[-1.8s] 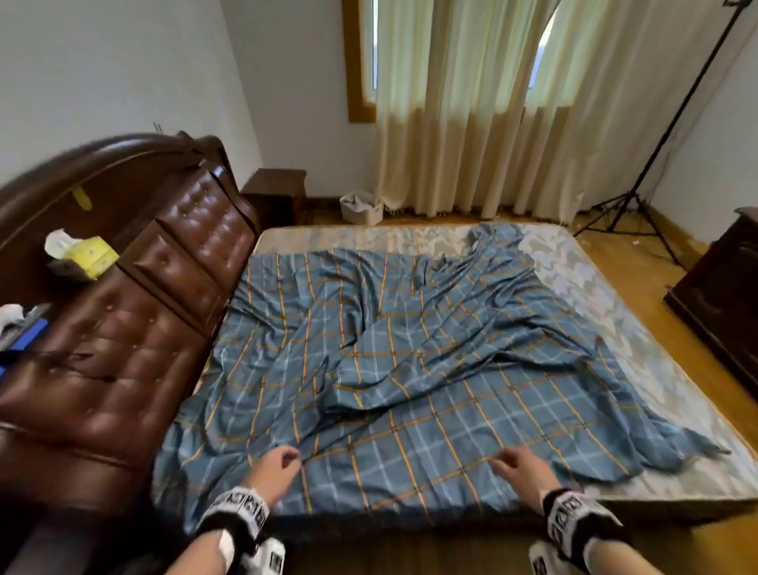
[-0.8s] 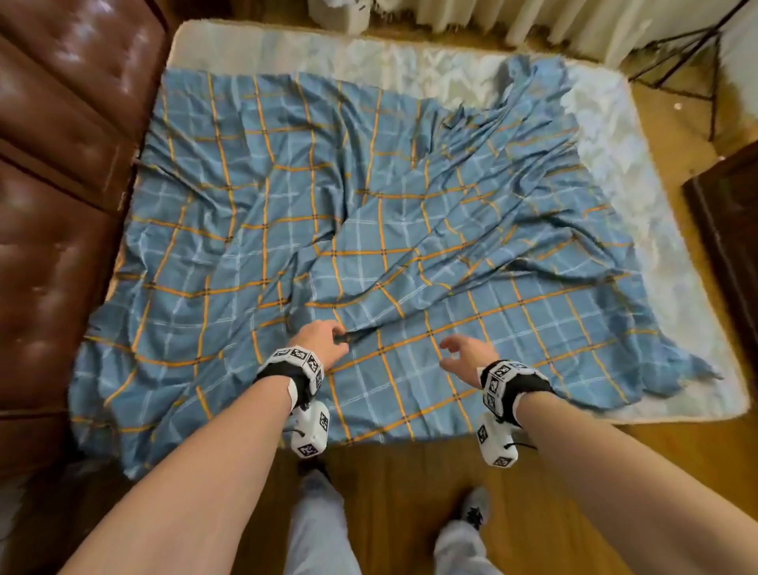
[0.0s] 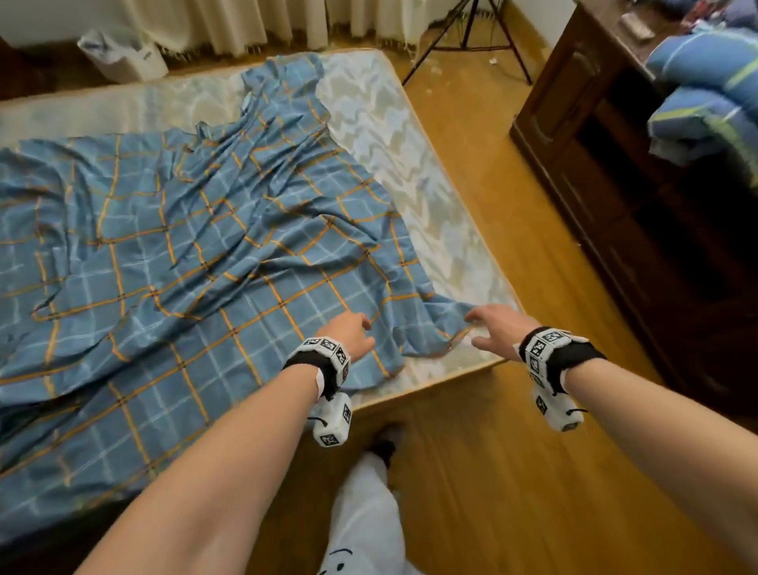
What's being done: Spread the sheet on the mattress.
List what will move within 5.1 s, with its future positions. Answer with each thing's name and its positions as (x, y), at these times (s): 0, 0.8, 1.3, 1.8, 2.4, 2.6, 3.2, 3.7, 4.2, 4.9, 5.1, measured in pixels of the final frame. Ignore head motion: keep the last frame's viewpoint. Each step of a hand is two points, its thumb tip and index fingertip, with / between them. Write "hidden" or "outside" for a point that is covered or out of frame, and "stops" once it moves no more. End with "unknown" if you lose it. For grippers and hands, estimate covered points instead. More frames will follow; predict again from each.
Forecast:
blue plaid bed sheet: (178, 273) (178, 273) (371, 234) (546, 203) (621, 199) (609, 187) (224, 262) stops
left hand: (371, 339)/(370, 328) (451, 327)/(436, 312) (499, 302)/(483, 295) (622, 262)/(614, 264) (701, 289)/(691, 293) (717, 287)/(721, 292) (680, 133)/(660, 134) outside outside outside outside/(336, 9)
right hand: (468, 340)/(468, 318) (479, 314)/(471, 290) (498, 275)/(507, 280) (624, 211)/(649, 212) (720, 240)/(712, 214) (721, 240)/(728, 212) (692, 94)/(672, 101) outside outside outside outside

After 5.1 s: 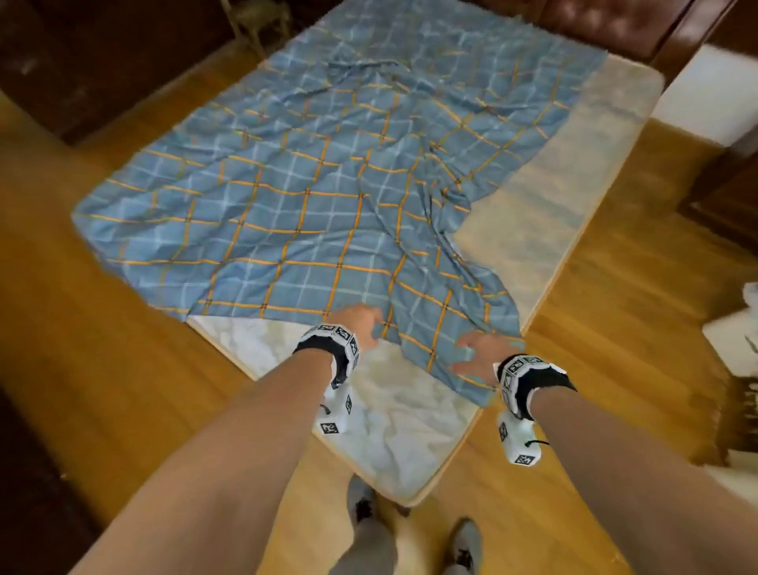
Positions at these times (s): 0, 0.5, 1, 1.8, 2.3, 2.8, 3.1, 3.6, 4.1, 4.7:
blue plaid bed sheet: (343, 154) (385, 281) (402, 216) (406, 486) (461, 421) (435, 440) (354, 157) stops
left hand: (376, 337)/(380, 316) (426, 381)/(430, 366) (483, 424)/(478, 377) outside outside outside outside outside outside outside
right hand: (450, 365)/(460, 340) (464, 390)/(465, 386) (526, 405)/(521, 399) outside outside outside outside outside outside outside

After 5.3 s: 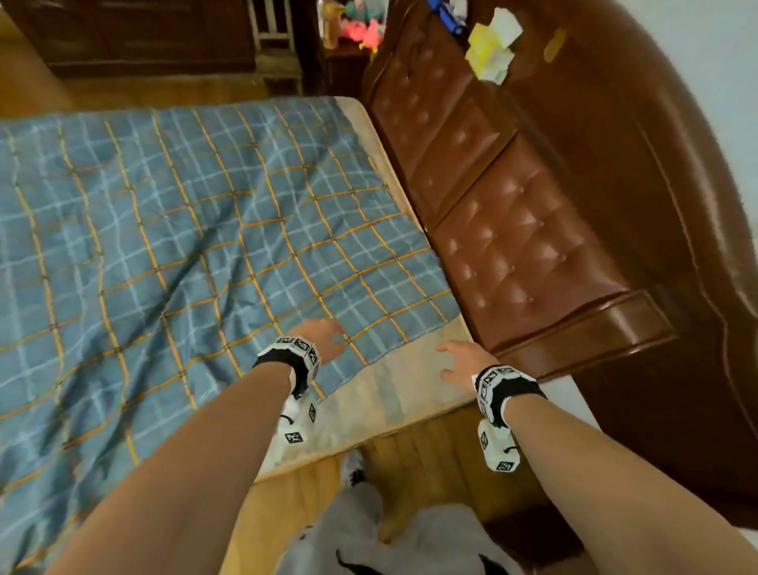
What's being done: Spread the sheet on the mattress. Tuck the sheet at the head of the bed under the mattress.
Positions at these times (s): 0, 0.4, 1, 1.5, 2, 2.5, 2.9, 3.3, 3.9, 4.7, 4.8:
blue plaid bed sheet: (166, 267) (166, 267) (325, 279) (340, 289) (371, 347) (301, 343) (44, 235) stops
left hand: (345, 342)/(342, 329) (378, 329)/(365, 312) (403, 348)/(387, 327) (448, 362)/(437, 365) (499, 455)/(490, 448) (467, 421)/(455, 403) (204, 535)/(199, 508) outside outside unknown
right hand: (441, 372)/(439, 349) (422, 322)/(410, 307) (426, 310)/(428, 309) (508, 360)/(499, 358) (551, 448)/(543, 437) (509, 427)/(497, 419) (341, 460)/(332, 440) outside outside outside outside

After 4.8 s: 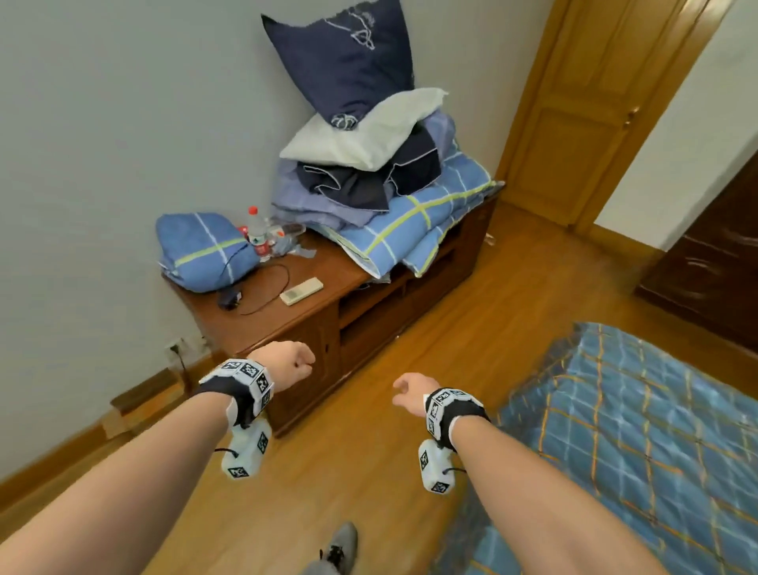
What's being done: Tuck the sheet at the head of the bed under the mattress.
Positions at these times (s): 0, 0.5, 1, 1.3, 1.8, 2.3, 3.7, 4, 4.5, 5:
blue plaid bed sheet: (657, 456) (657, 456) (657, 456) (657, 456) (657, 456) (657, 456) (657, 456) outside outside outside
left hand: (309, 368)/(314, 363) (463, 233)/(465, 234) (614, 193)/(616, 198) (671, 177)/(673, 181) (751, 197)/(755, 202) outside outside outside outside outside
right hand: (392, 402)/(393, 389) (506, 266)/(509, 267) (632, 243)/(637, 250) (677, 230)/(675, 237) outside outside outside outside outside outside

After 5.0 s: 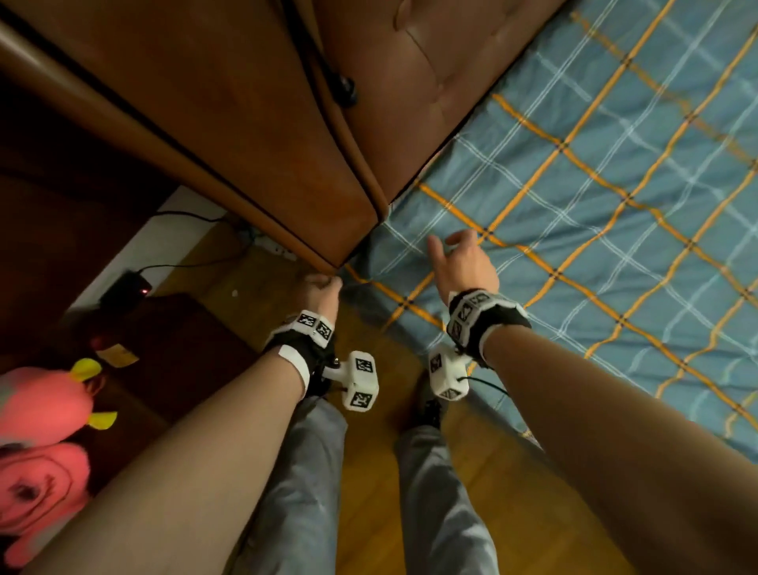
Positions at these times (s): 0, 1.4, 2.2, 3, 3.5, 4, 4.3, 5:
blue plaid bed sheet: (616, 202) (618, 201) (626, 200) (613, 200) (630, 199) (682, 223) stops
left hand: (338, 281)/(334, 283) (379, 302)/(376, 319) (358, 283)/(357, 290) (376, 270)/(354, 260) (395, 291)/(380, 305) (412, 304)/(400, 323) (628, 180)/(557, 223) unknown
right hand: (431, 236)/(450, 247) (460, 224)/(466, 243) (448, 193)/(462, 226) (431, 186)/(434, 165) (467, 199)/(493, 198) (476, 254)/(486, 269) (717, 191)/(695, 203) outside

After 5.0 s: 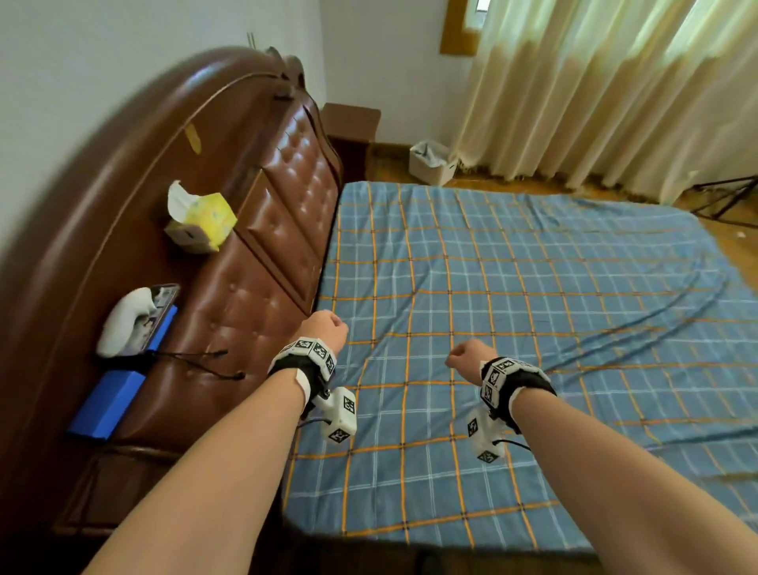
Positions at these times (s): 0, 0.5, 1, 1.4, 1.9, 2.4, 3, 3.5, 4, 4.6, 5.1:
blue plaid bed sheet: (533, 308) (533, 308) (394, 304) (390, 294) (387, 286) (385, 289) (381, 277) (379, 277) (383, 272) (401, 285) (439, 317)
left hand: (341, 324)/(343, 329) (324, 321)/(327, 320) (331, 353)/(310, 340) (321, 342)/(310, 334) (317, 333)/(311, 331) (316, 331)/(311, 321) (325, 329)/(311, 325) (333, 328)/(317, 313) (347, 334)/(316, 312) (347, 334)/(316, 313) (344, 355)/(327, 344)
right hand: (447, 360)/(453, 368) (354, 325)/(362, 335) (350, 341)/(361, 345) (349, 340)/(360, 343) (335, 319)/(344, 328) (336, 321)/(346, 321) (324, 295)/(336, 302) (315, 289)/(318, 294) (322, 297)/(318, 294) (344, 310)/(339, 300) (368, 364)/(370, 351)

